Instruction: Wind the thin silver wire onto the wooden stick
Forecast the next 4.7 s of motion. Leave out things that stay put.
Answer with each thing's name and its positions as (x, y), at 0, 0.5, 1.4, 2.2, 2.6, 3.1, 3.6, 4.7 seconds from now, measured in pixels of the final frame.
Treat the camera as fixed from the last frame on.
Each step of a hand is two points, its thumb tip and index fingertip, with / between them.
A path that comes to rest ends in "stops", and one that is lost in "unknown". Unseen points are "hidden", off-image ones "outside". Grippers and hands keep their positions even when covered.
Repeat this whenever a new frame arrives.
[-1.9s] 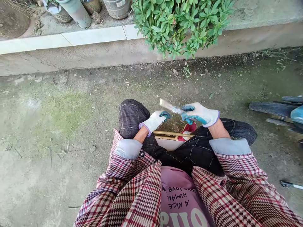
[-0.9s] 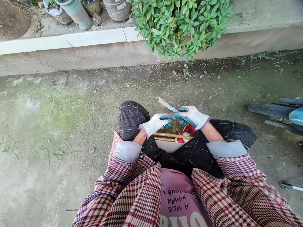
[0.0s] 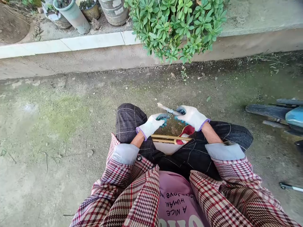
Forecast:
thick wooden stick wrapped with wire: (174, 113) (175, 131) (176, 126) (176, 111) (176, 131) (173, 115) (177, 126) (173, 131)
thin silver wire: (169, 112) (171, 129) (171, 125) (171, 110) (171, 130) (169, 114) (171, 125) (168, 124)
left hand: (165, 121)/(169, 118) (165, 122)/(164, 122) (167, 123)/(168, 122) (166, 121)/(170, 120) (166, 124)/(167, 126) (165, 124)/(170, 121) (166, 121)/(165, 122) (162, 116)/(162, 117)
right hand: (176, 118)/(177, 114) (181, 134)/(179, 131) (179, 129)/(178, 127) (176, 114)/(178, 115) (180, 134)/(182, 133) (175, 119)/(178, 121) (180, 129)/(180, 129) (178, 133)/(181, 132)

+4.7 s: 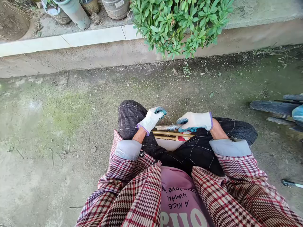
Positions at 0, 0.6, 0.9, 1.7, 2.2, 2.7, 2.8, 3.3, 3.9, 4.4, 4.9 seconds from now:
thick wooden stick wrapped with wire: (175, 127) (177, 107) (177, 122) (184, 110) (178, 112) (177, 124) (174, 127) (179, 107) (177, 124) (176, 110) (176, 125)
thin silver wire: (170, 120) (173, 107) (171, 121) (179, 109) (173, 111) (172, 123) (170, 124) (175, 109) (174, 123) (173, 110) (170, 119)
left hand: (164, 113)/(164, 114) (168, 118)/(171, 117) unknown
right hand: (180, 130)/(183, 129) (177, 112)/(179, 114) (179, 126)/(182, 125) (185, 118)/(183, 116) (179, 116)/(183, 117) (180, 128)/(180, 126) (180, 129)/(182, 128) (178, 111)/(180, 110) (180, 125)/(182, 126) (177, 113)/(181, 115) (179, 128)/(182, 128)

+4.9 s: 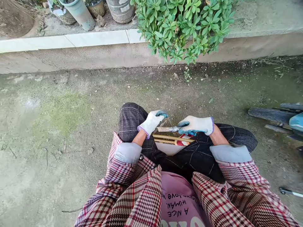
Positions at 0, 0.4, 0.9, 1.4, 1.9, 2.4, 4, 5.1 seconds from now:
thick wooden stick wrapped with wire: (176, 129) (178, 114) (177, 129) (178, 117) (178, 132) (178, 118) (178, 127) (176, 116)
thin silver wire: (170, 123) (174, 114) (173, 128) (175, 117) (172, 129) (174, 117) (174, 127) (172, 115)
left hand: (165, 117)/(167, 116) (168, 121)/(173, 119) (167, 122)/(170, 121) (167, 121)/(171, 118) (168, 123)/(169, 123) (168, 122)/(171, 120) (169, 122)/(170, 123) (171, 117)/(168, 115)
right hand: (179, 132)/(183, 133) (179, 118)/(183, 120) (180, 131)/(183, 132) (179, 120)/(183, 122) (181, 135)/(185, 133) (178, 122)/(180, 122) (179, 132)/(182, 131) (173, 123)/(174, 121)

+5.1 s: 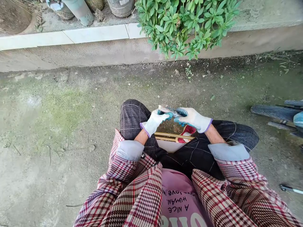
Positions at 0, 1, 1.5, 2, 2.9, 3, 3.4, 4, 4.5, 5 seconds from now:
thick wooden stick wrapped with wire: (177, 113) (180, 120) (183, 118) (179, 121) (179, 120) (180, 120) (180, 114) (180, 120) (182, 116) (181, 118)
thinner wooden stick wrapped with wire: hidden (162, 114) hidden hidden (157, 120) stops
thin silver wire: (173, 112) (175, 120) (179, 117) (175, 121) (175, 125) (176, 120) (176, 112) (176, 120) (179, 115) (177, 118)
left hand: (172, 115)/(169, 112) (170, 121)/(173, 120) (172, 120)/(173, 119) (170, 121)/(173, 120) (170, 123)/(170, 125) (170, 121)/(171, 122) (171, 120)/(173, 120) (169, 122)/(170, 124) (170, 121)/(172, 121) (169, 121)/(172, 121)
right hand: (174, 121)/(174, 118) (180, 123)/(181, 121) (180, 122)/(182, 120) (179, 125)/(181, 124) unknown

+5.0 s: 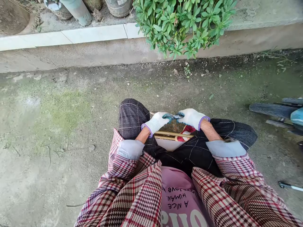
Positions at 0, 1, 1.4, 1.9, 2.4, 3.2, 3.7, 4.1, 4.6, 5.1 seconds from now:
thick wooden stick wrapped with wire: (180, 117) (179, 117) (180, 109) (179, 128) (178, 113) (179, 112) (179, 111) (180, 114) (182, 111) (189, 106)
thinner wooden stick wrapped with wire: (157, 117) hidden hidden hidden (162, 127) (168, 123) (171, 120) (166, 127) (173, 115) (163, 110)
thin silver wire: (176, 117) (175, 117) (177, 108) (176, 128) (174, 112) (175, 123) (176, 110) (177, 112) (178, 109) (175, 102)
left hand: (168, 120)/(171, 120) (169, 119)/(171, 119) (170, 118)/(173, 118) (170, 124)/(171, 125) (169, 119)/(172, 119) (168, 122)/(170, 123) (169, 117)/(171, 117) (170, 115)/(170, 110) (176, 120)/(175, 114) (170, 109)/(168, 103)
right hand: (179, 121)/(180, 121) (178, 121)/(180, 120) (177, 113)/(179, 113) (182, 133)/(182, 131) (176, 118)/(179, 118) unknown

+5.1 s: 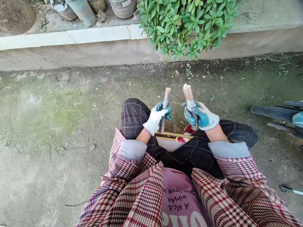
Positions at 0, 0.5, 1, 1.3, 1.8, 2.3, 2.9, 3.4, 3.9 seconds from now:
thick wooden stick wrapped with wire: (191, 107) (182, 126) (230, 96) (205, 96) (192, 103) (198, 100) (197, 99) (195, 100) (193, 102)
thinner wooden stick wrapped with wire: (165, 110) (167, 107) (161, 114) (173, 114) (180, 107) (160, 125) (155, 127) (151, 128) (158, 127)
thin silver wire: (177, 103) (175, 115) (196, 95) (194, 98) (184, 101) (184, 97) (181, 94) (181, 96) (181, 101)
left hand: (171, 110)/(169, 104) (170, 107)/(169, 101) (152, 99)/(168, 102) (158, 104)/(163, 104) (175, 109)/(175, 101) (174, 109)/(174, 110) (168, 105)/(168, 105) (170, 109)/(171, 107) (172, 114)/(174, 112)
right hand: (190, 110)/(184, 108) (178, 135)/(176, 123) (230, 104)/(212, 99) (205, 96)/(198, 91) (189, 106)/(186, 102) (200, 95)/(195, 93) (195, 96)/(191, 95) (192, 98)/(189, 98) (190, 99)/(190, 102)

